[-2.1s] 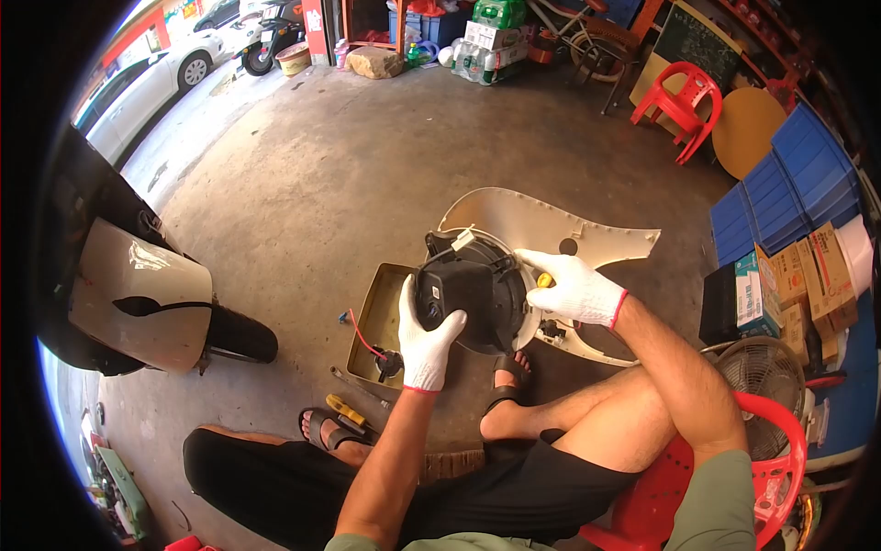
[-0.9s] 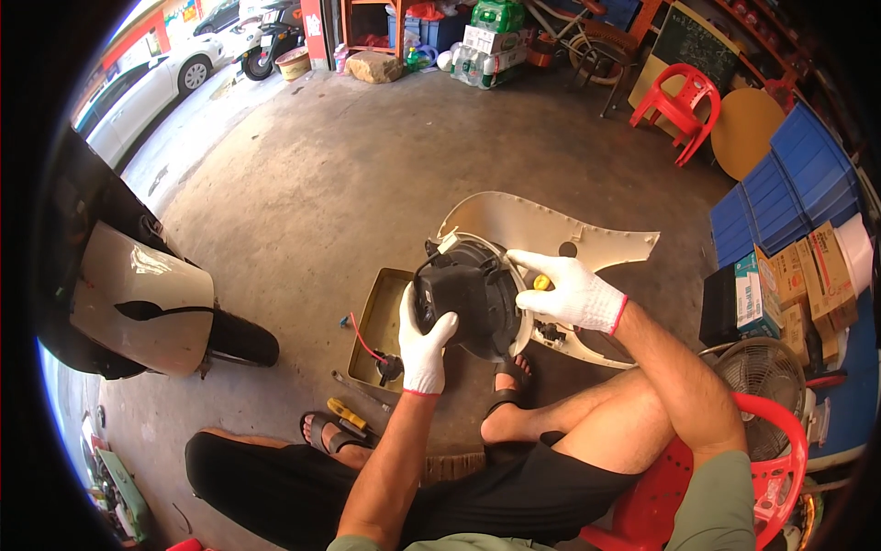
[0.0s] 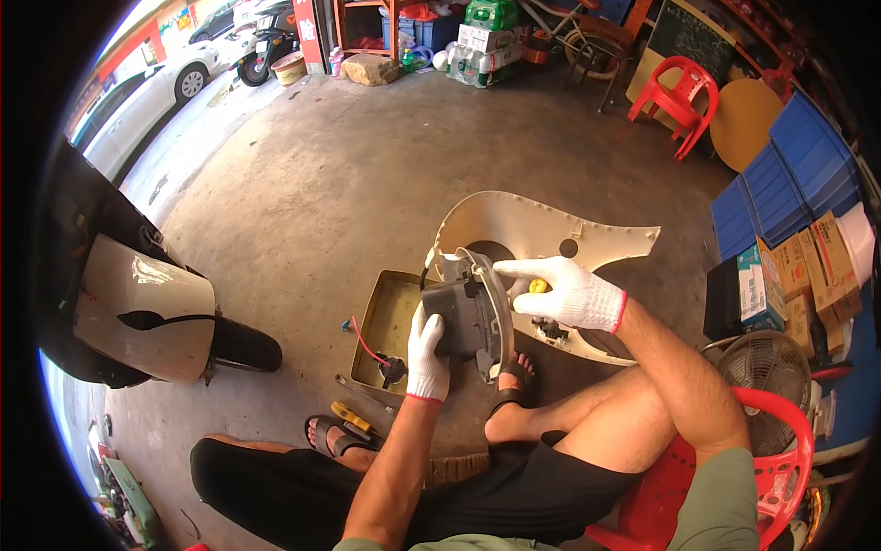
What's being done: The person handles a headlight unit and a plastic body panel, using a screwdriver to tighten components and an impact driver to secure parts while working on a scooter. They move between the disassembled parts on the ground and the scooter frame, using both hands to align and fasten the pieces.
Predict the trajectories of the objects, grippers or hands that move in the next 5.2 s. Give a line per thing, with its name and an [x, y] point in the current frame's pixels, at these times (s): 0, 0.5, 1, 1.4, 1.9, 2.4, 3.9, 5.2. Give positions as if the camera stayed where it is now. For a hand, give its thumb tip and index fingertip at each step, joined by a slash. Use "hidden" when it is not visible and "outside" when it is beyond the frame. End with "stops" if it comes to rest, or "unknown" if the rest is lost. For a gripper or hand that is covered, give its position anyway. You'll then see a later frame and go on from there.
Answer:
round chrome headlight unit: [468, 313] [470, 323] [473, 342] [463, 345] [452, 343] [452, 338] hidden hidden
red and yellow screwdriver: [538, 288] [538, 290] [543, 281] [552, 274] [549, 278] [527, 296] [547, 279] [577, 250]
left hand: [439, 319]/[438, 295] [436, 319]/[454, 308] [457, 320]/[481, 299] [452, 325]/[478, 306] [462, 326]/[496, 313] [460, 322]/[494, 310] unknown
right hand: [524, 302]/[497, 267] [524, 309]/[492, 275] [524, 295]/[502, 268] [531, 290]/[512, 264] [527, 294]/[509, 268] [511, 307]/[490, 275] [525, 290]/[510, 268] [549, 257]/[542, 237]

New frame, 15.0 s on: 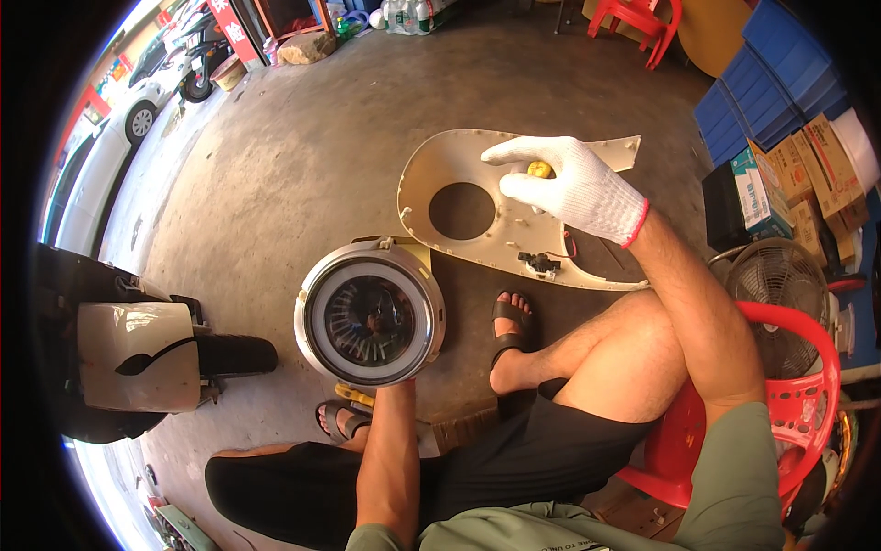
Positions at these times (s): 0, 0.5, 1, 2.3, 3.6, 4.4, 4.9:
round chrome headlight unit: hidden hidden hidden hidden hidden [384, 300] [365, 313]

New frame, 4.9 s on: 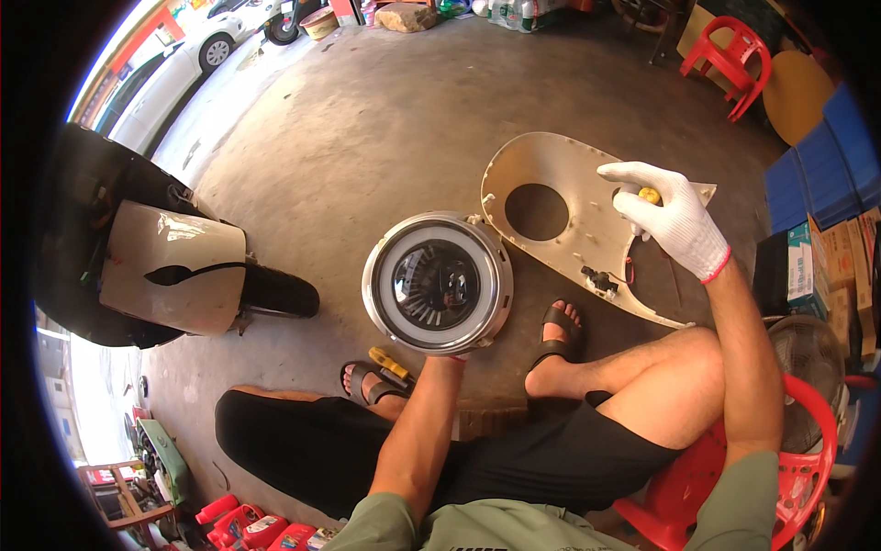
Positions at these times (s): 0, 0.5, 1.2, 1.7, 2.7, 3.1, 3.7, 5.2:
round chrome headlight unit: [436, 284] [442, 288] hidden hidden [452, 275] [427, 256] [448, 260] [447, 254]
red and yellow screwdriver: [648, 197] [650, 198] [649, 198] [649, 196] [691, 173] [683, 173] [697, 172] [724, 213]
right hand: [622, 201]/[606, 178] [624, 203]/[608, 181] [623, 208]/[606, 180] [621, 205]/[609, 177] [660, 167]/[656, 145] [653, 168]/[647, 146] [666, 164]/[659, 142] [730, 147]/[721, 126]

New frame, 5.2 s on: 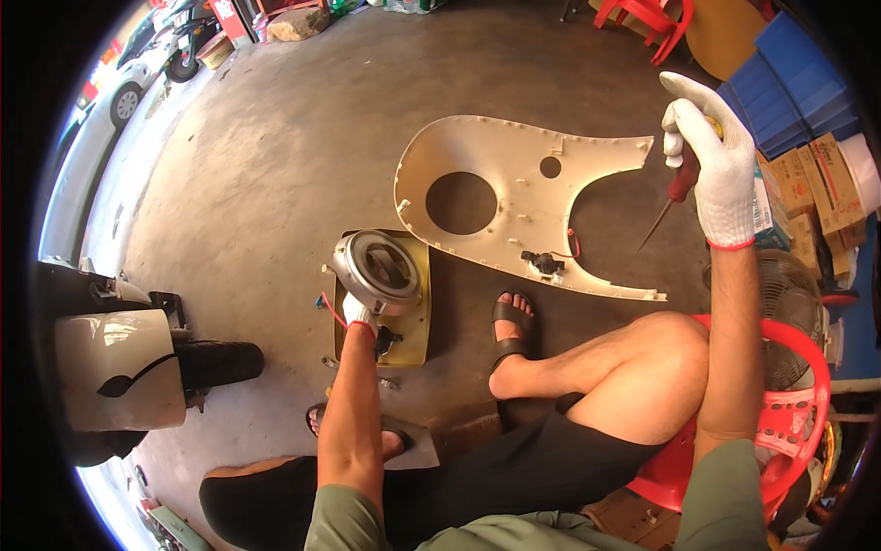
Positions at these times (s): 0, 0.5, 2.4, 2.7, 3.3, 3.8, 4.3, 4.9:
red and yellow screwdriver: [680, 186] [668, 190] [644, 183] [641, 186] [614, 200] [591, 188] [580, 205] [561, 213]
left hand: [362, 280]/[368, 278] [349, 293]/[344, 281] [492, 258]/[489, 265] [505, 262]/[498, 267] [511, 272]/[515, 274] [499, 283]/[500, 285] stops
right hand: [679, 106]/[665, 81] [660, 100]/[645, 73] [644, 138]/[631, 101] [640, 142]/[628, 105] [611, 158]/[599, 135] [596, 150]/[587, 136] [587, 174]/[580, 162] [563, 190]/[556, 180]

